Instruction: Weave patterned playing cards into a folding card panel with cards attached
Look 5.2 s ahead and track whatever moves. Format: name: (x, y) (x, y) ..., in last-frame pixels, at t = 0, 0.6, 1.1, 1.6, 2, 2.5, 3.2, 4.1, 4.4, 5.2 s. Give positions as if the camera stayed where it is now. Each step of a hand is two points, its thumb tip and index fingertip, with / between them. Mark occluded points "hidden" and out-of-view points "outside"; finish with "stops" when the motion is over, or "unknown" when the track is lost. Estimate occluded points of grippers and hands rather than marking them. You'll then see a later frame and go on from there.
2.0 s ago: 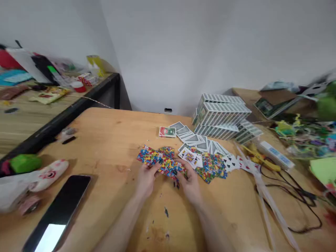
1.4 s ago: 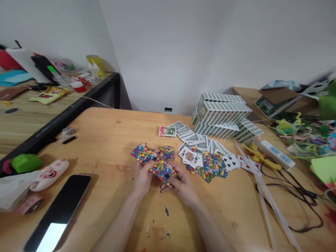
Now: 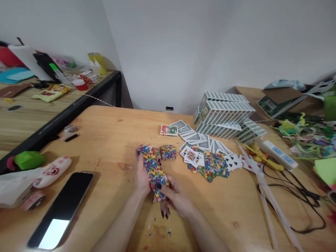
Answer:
woven panel of multicolored cards: (154, 172) (152, 170) (152, 173) (153, 174) (157, 173) (160, 174) (163, 176) (161, 165) (157, 173) (160, 181)
left hand: (143, 153)/(152, 151) (131, 152)/(137, 154) (136, 155)/(138, 157) (136, 156)/(139, 159) (148, 156)/(148, 152) unknown
right hand: (159, 187)/(157, 181) (160, 186)/(165, 168) (159, 188)/(165, 171) (160, 188)/(164, 170) (160, 186)/(164, 168) (159, 186)/(164, 169) (162, 185)/(165, 167) (194, 162)/(197, 156) (190, 162)/(199, 154) (191, 163)/(196, 154)

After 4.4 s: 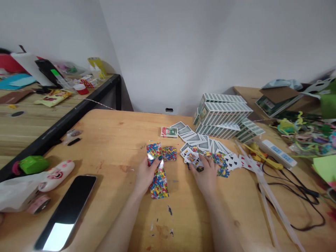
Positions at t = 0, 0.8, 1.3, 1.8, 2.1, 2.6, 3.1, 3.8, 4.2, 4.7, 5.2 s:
woven panel of multicolored cards: (158, 175) (162, 183) (161, 179) (159, 180) (158, 181) (159, 182) (159, 183) (158, 185) (157, 186) (161, 187) (161, 191)
face card with multicolored back: (192, 157) (189, 158) (194, 162) (189, 159) (184, 162) (182, 165) (182, 167) (183, 169) (183, 170) (183, 167) (180, 169)
left hand: (159, 159)/(158, 158) (162, 163)/(161, 167) (162, 162)/(163, 161) (160, 162)/(162, 159) (159, 161)/(162, 157) (161, 162)/(163, 156) (161, 164)/(161, 152) (162, 165)/(162, 153) (162, 166)/(163, 154) (164, 165)/(163, 154) (164, 165)/(162, 155)
right hand: (191, 163)/(199, 155) (191, 164)/(196, 155) (192, 165)/(193, 162) (192, 164)/(195, 157) (193, 162)/(192, 159) (189, 164)/(187, 159) (190, 165)/(186, 160) (189, 166)/(185, 163) (189, 167)/(184, 164) (188, 165)/(187, 162) (184, 166)/(186, 169)

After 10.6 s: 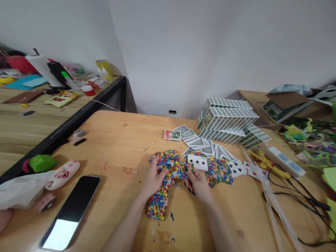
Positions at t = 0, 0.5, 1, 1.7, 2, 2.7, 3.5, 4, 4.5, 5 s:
woven panel of multicolored cards: (162, 191) (162, 193) (162, 193) (162, 194) (163, 195) (163, 195) (162, 200) (165, 196) (168, 201) (168, 196)
face card with multicolored back: (182, 171) (182, 171) (181, 171) (183, 172) (184, 172) (184, 174) (185, 176) (186, 175) (189, 175) (190, 174)
left hand: (169, 168)/(165, 159) (169, 167)/(165, 159) (168, 169)/(164, 158) (169, 170)/(164, 158) (171, 170)/(164, 159) (173, 172)/(168, 160) (173, 173)/(170, 168) (168, 167)/(171, 166) (164, 172)/(167, 165) (164, 172)/(166, 163)
right hand: (186, 169)/(187, 180) (186, 169)/(187, 179) (186, 169)/(186, 181) (182, 173)/(183, 190) (182, 173)/(183, 190) (183, 175)/(184, 191) (180, 179)/(183, 192) (182, 177)/(187, 191) (186, 176)/(190, 182) (187, 175)/(190, 182)

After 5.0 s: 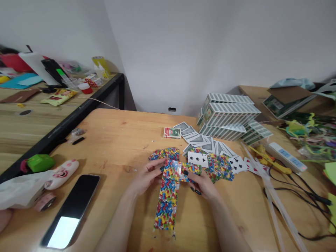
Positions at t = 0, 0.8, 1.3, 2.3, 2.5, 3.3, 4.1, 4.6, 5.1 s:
woven panel of multicolored cards: (168, 194) (162, 186) (161, 185) (162, 188) (164, 189) (160, 187) stops
face card with multicolored back: (190, 172) (185, 171) (185, 171) (185, 171) (186, 171) (180, 169) stops
left hand: (163, 170)/(165, 160) (164, 165)/(162, 167) (161, 162)/(160, 166) (164, 163)/(163, 169) (166, 164)/(165, 169) (162, 162)/(161, 166) (164, 163)/(162, 169) (165, 164)/(163, 169) (165, 163)/(163, 165)
right hand: (187, 172)/(190, 179) (182, 170)/(186, 187) (181, 169)/(184, 186) (180, 170)/(185, 185) (180, 170)/(185, 184) (184, 170)/(185, 180) stops

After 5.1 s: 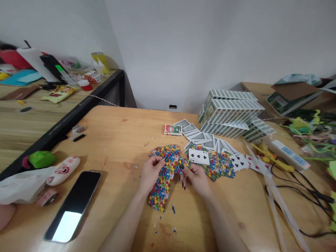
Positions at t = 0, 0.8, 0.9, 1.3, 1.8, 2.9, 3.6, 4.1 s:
woven panel of multicolored cards: (162, 184) (163, 186) (164, 186) (164, 187) (169, 190) (168, 188) (170, 184) (170, 186)
face card with multicolored back: (178, 166) (179, 166) (179, 166) (179, 167) (180, 165) (183, 167) (185, 164) (185, 163)
left hand: (166, 160)/(164, 162) (166, 163)/(162, 166) (166, 163)/(161, 167) (167, 164)/(162, 167) (175, 165)/(173, 159) (166, 160)/(169, 159) (170, 162)/(168, 171) (169, 162)/(169, 169)
right hand: (183, 167)/(184, 176) (183, 168)/(184, 179) (182, 168)/(183, 179) (182, 168)/(184, 179) (181, 166)/(184, 176) (177, 171)/(181, 180) (180, 168)/(179, 167) (179, 171)/(178, 171)

